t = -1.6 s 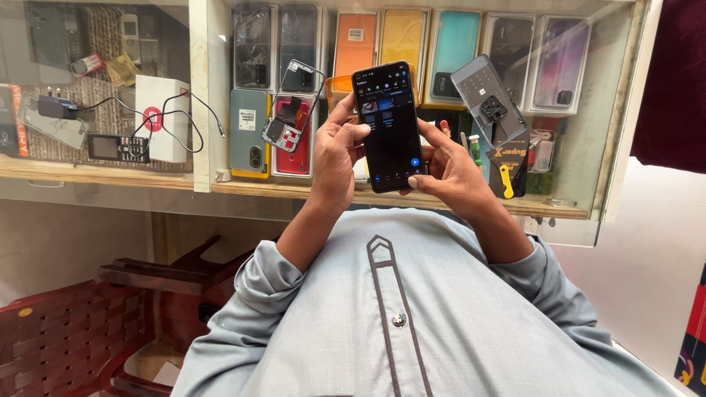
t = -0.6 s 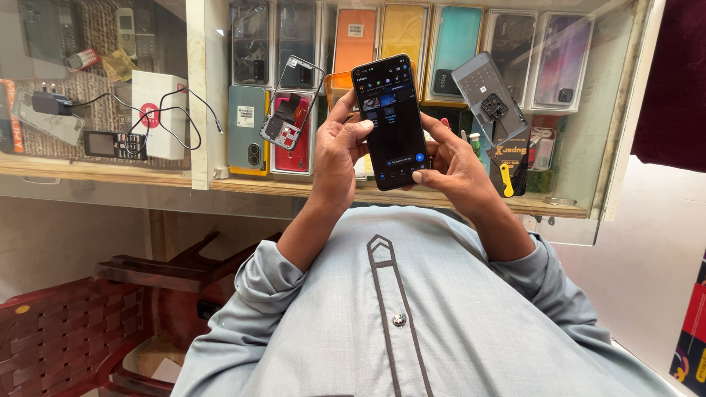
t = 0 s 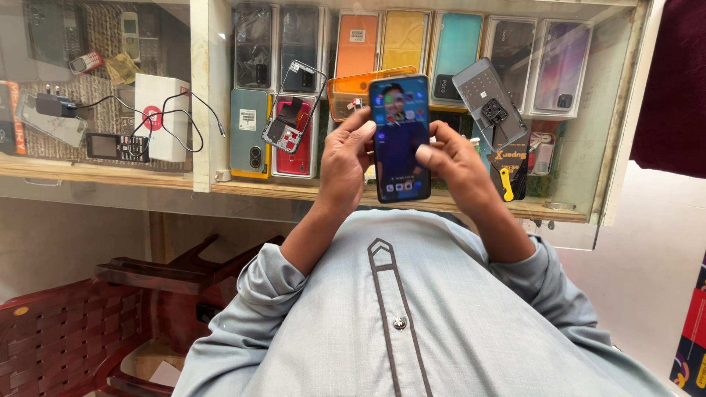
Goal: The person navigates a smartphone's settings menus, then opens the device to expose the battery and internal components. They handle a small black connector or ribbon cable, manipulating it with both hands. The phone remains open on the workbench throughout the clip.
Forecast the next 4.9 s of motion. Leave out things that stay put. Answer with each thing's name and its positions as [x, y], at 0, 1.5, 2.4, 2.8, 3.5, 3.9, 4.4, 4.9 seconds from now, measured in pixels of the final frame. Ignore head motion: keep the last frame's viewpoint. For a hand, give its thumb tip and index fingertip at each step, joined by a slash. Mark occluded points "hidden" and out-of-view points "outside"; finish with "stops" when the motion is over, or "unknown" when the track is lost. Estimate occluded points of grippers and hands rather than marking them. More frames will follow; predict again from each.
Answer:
black smartphone with back cover removed: [400, 139] [411, 154] [401, 138] [402, 139] [402, 138] [401, 138] [406, 141] [401, 136]
left hand: [369, 122]/[385, 105] [388, 131]/[405, 125] [370, 119]/[388, 109] [370, 120]/[387, 112] [371, 118]/[388, 110] [371, 118]/[389, 111] [375, 122]/[393, 114] [369, 118]/[386, 109]
right hand: [419, 150]/[413, 135] [445, 108]/[428, 104] [423, 158]/[412, 118] [414, 162]/[409, 119] [413, 162]/[407, 123] [406, 168]/[403, 122] [423, 132]/[411, 109] [414, 158]/[413, 112]

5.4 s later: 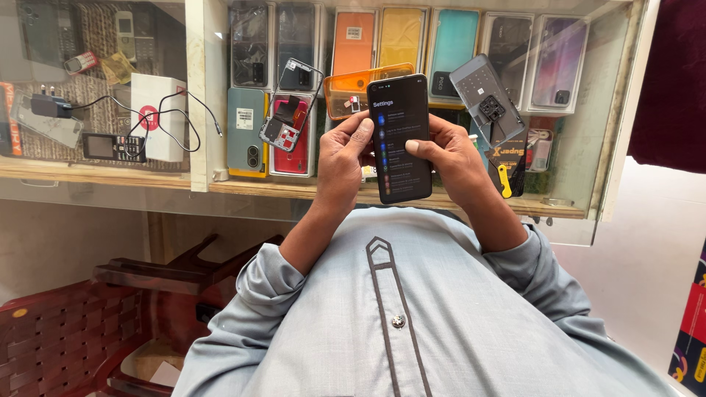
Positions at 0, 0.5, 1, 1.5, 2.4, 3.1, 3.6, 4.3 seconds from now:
black smartphone with back cover removed: [400, 139] [396, 134] [396, 135] [395, 134] [394, 130] [393, 128] [405, 118] [406, 116]
left hand: [368, 120]/[386, 111] [363, 116]/[380, 107] [362, 116]/[379, 107] [360, 116]/[377, 107] [360, 114]/[376, 103] [357, 114]/[374, 102] [395, 131]/[381, 97] [390, 133]/[383, 96]
right hand: [409, 145]/[398, 127] [411, 156]/[395, 124] [409, 163]/[395, 123] [409, 166]/[395, 119] [423, 143]/[408, 112] [413, 147]/[410, 105] [435, 136]/[424, 94] [415, 147]/[421, 99]

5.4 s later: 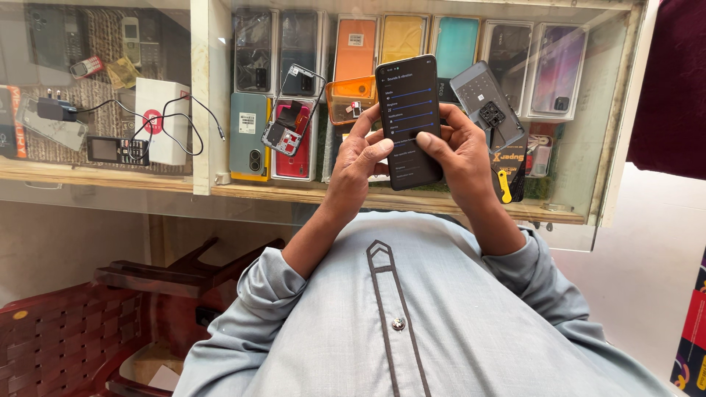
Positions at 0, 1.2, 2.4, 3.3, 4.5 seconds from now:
black smartphone with back cover removed: [410, 122] [405, 120] [408, 124] [420, 136] [421, 136]
left hand: [386, 142]/[388, 102] [379, 138]/[383, 99] [384, 140]/[388, 102] [393, 148]/[400, 112] [394, 149]/[402, 112]
right hand: [421, 135]/[420, 110] [415, 158]/[420, 108] [429, 133]/[420, 100] [437, 106]/[430, 72] [441, 105]/[435, 69]

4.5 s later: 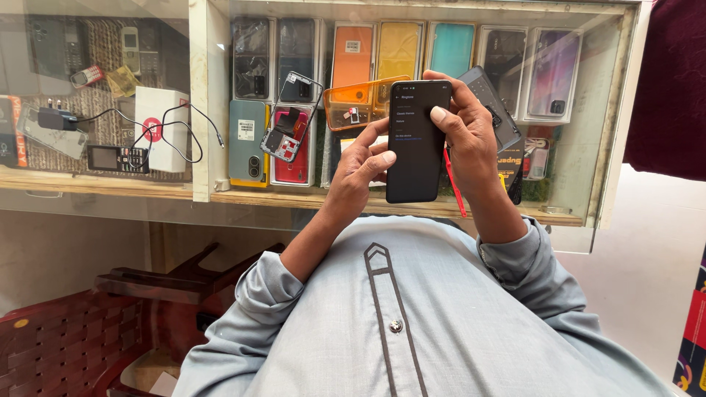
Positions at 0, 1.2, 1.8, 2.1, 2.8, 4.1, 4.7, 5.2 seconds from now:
black smartphone with back cover removed: [417, 141] [416, 140] [409, 137] [391, 141] [368, 139] [361, 163] [319, 252] [148, 194]
left hand: [391, 154]/[398, 118] [388, 153]/[397, 118] [391, 159]/[391, 115] [374, 145]/[379, 115] [349, 122]/[358, 107] [303, 154]/[385, 141] [229, 218]/[328, 182] [195, 234]/[268, 203]
right hand: [436, 111]/[429, 75] [433, 127]/[423, 95] [450, 119]/[431, 90] [454, 120]/[430, 97] [437, 137]/[411, 122] [374, 247]/[401, 209] [326, 368]/[344, 287] unknown

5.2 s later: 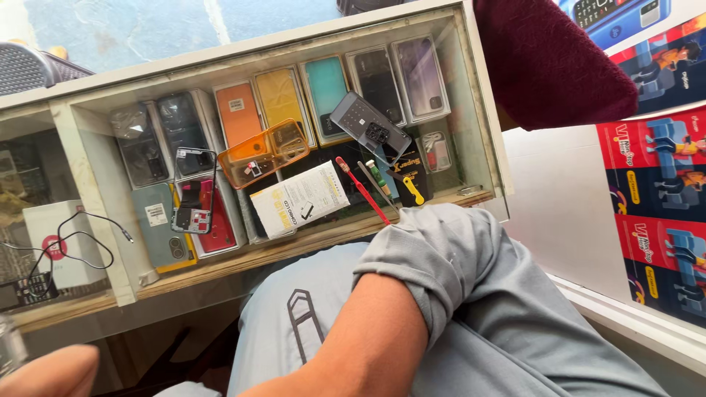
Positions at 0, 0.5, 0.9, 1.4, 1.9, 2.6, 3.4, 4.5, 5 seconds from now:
black smartphone with back cover removed: [9, 346] [39, 363] [185, 247] [226, 199] [227, 197] [242, 193] [255, 200] [253, 215] [249, 222]
left hand: [83, 363]/[161, 301] [72, 359]/[140, 301] [190, 249]/[196, 212] [179, 248]/[192, 180] [176, 242]/[193, 182] [206, 233]/[218, 163] [216, 239]/[236, 175] [204, 236]/[245, 179] [186, 209]/[259, 185]

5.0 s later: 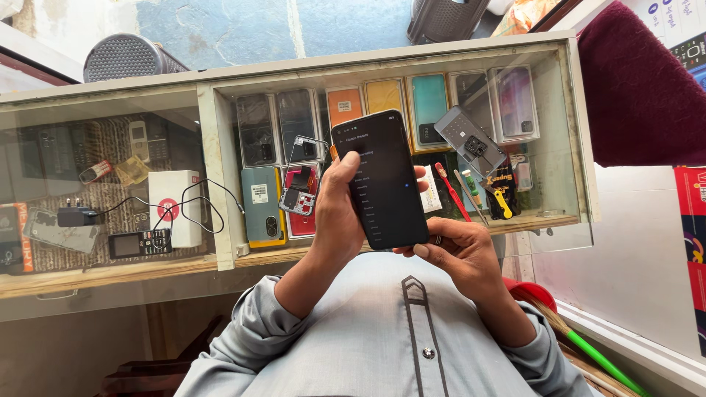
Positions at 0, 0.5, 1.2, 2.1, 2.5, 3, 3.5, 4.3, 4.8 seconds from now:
black smartphone with back cover removed: [381, 180] [397, 172] [399, 176] [397, 176] [397, 176] [387, 180] stops
left hand: [350, 154]/[399, 149] [369, 182]/[403, 145] [380, 192]/[409, 148] [378, 191]/[408, 152] [378, 192]/[407, 153] [367, 183]/[397, 150] [363, 176]/[402, 160] [350, 169]/[403, 158] [348, 167]/[404, 158]
right hand: [416, 250]/[407, 236] [428, 245]/[418, 237] [431, 250]/[420, 242] [430, 250]/[420, 241] [431, 248]/[420, 240] [425, 249]/[416, 239] [421, 253]/[413, 243] [426, 246]/[417, 226] [428, 247]/[419, 232]

